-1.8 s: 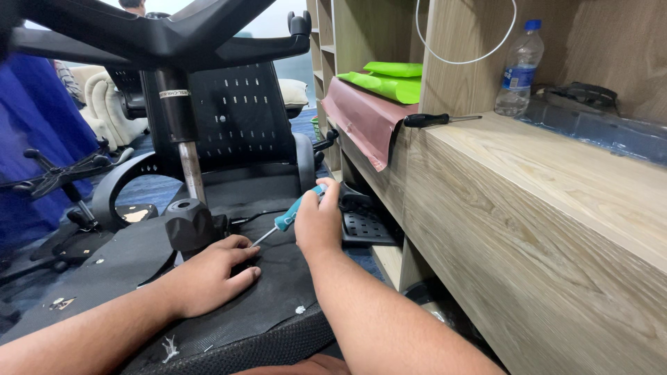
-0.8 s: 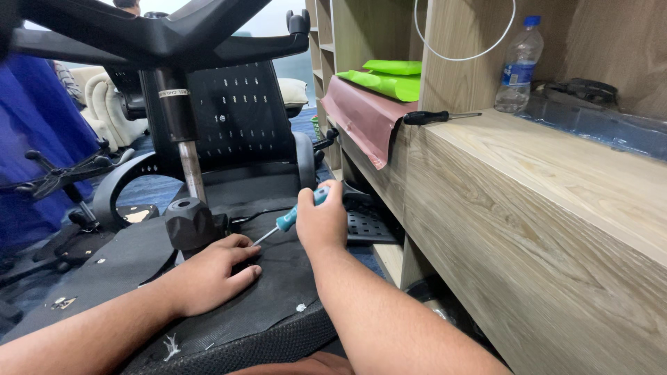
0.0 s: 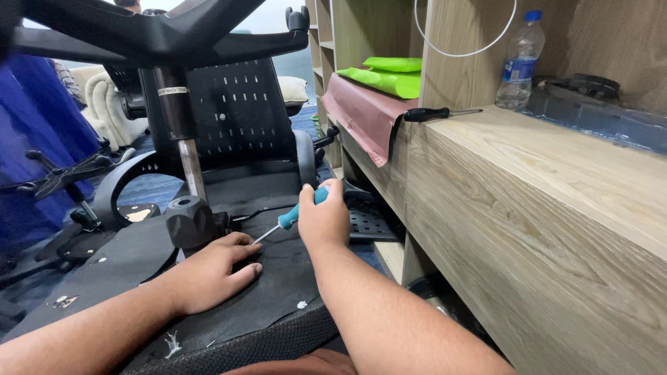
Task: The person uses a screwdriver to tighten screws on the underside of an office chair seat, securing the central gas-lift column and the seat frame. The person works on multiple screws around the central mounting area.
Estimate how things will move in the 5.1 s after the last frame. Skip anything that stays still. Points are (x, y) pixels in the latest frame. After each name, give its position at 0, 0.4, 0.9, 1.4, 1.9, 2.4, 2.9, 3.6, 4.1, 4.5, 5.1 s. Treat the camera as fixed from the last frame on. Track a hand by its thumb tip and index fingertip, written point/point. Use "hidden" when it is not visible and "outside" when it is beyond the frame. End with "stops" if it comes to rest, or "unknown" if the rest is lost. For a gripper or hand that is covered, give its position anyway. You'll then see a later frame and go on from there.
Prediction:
teal-handled screwdriver: (292, 217) (292, 217) (288, 213) (290, 215) (291, 216) (289, 214) (292, 219) (290, 215) (293, 217) (285, 207) (266, 200)
right hand: (308, 186)/(322, 188) (309, 189)/(325, 189) (312, 187)/(321, 179) (307, 189)/(319, 190) (305, 186)/(321, 185) (313, 185)/(321, 177) (311, 188)/(327, 185) (309, 188)/(326, 180) (310, 189)/(324, 188) (286, 176)/(295, 173) (264, 175)/(275, 166)

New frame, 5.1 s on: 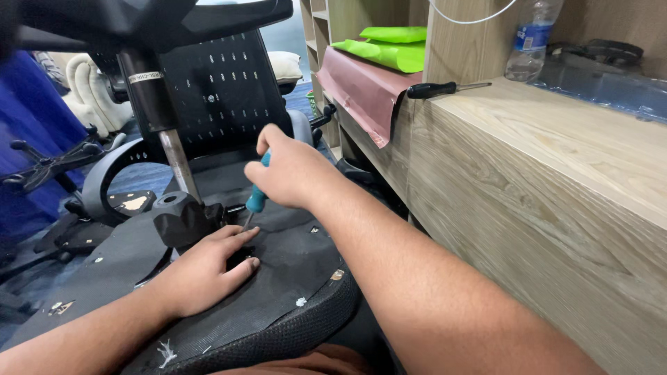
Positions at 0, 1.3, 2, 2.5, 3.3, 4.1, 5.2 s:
right hand: (254, 167)/(266, 156) (255, 148)/(275, 154) (246, 159)/(261, 150) (249, 158)/(264, 144) (249, 160)/(270, 149) (245, 166)/(259, 145) (234, 149)/(253, 150)

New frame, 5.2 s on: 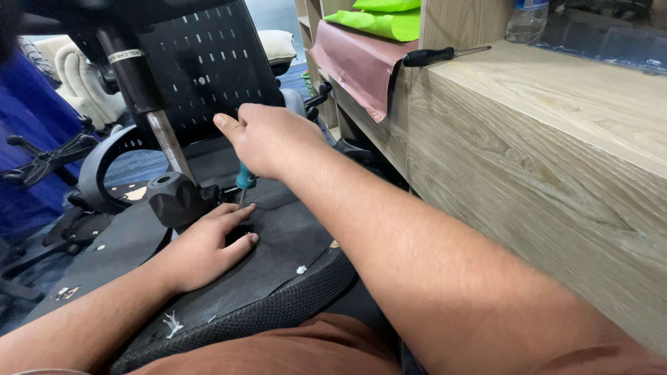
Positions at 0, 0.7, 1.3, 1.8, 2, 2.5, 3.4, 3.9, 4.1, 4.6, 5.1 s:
teal-handled screwdriver: (247, 173) (232, 170) (224, 170) (239, 158) (250, 157) (249, 156) (238, 154) (235, 154) (234, 156) (234, 158) (247, 158)
right hand: (225, 125)/(246, 125) (183, 130)/(216, 135) (184, 129)/(199, 115) (213, 114)/(234, 124) (231, 118)/(259, 127) (230, 115)/(265, 139) (217, 119)/(230, 114) (220, 117)/(232, 119) (198, 116)/(223, 110) (210, 121)/(222, 108) (234, 120)/(256, 138)

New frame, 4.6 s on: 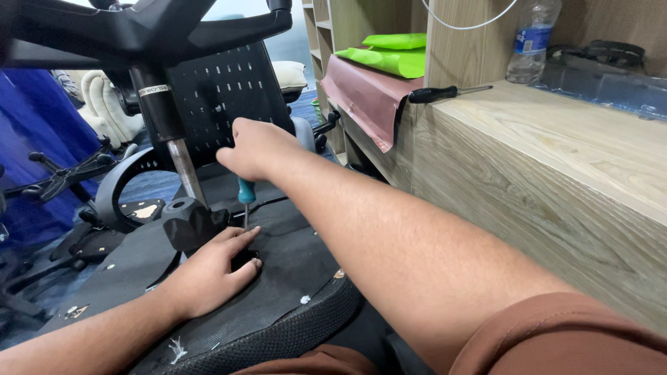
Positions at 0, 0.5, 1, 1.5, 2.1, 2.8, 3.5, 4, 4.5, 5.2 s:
teal-handled screwdriver: (246, 186) (258, 187) (267, 188) (267, 187) (264, 188) stops
right hand: (226, 152)/(237, 139) (248, 151)/(268, 168) (263, 150)/(274, 165) (261, 153)/(278, 170) (258, 151)/(272, 171) (252, 155)/(254, 157) (248, 157)/(257, 149) (246, 154)/(263, 156) (241, 151)/(258, 161) (245, 151)/(266, 164)

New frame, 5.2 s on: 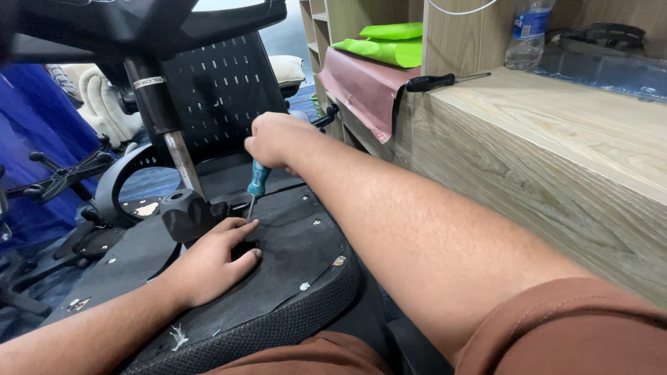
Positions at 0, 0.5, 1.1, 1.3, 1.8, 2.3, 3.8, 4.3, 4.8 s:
teal-handled screwdriver: (258, 178) (253, 174) (258, 177) (256, 175) (257, 176) (256, 177) (270, 185) (266, 185) (264, 185)
right hand: (242, 140)/(264, 153) (242, 143)/(246, 142) (240, 135)/(261, 143) (245, 143)/(256, 145) (240, 136)/(259, 139) (235, 134)/(252, 136) (271, 144)/(283, 150) (255, 141)/(275, 142) (261, 142)/(266, 146)

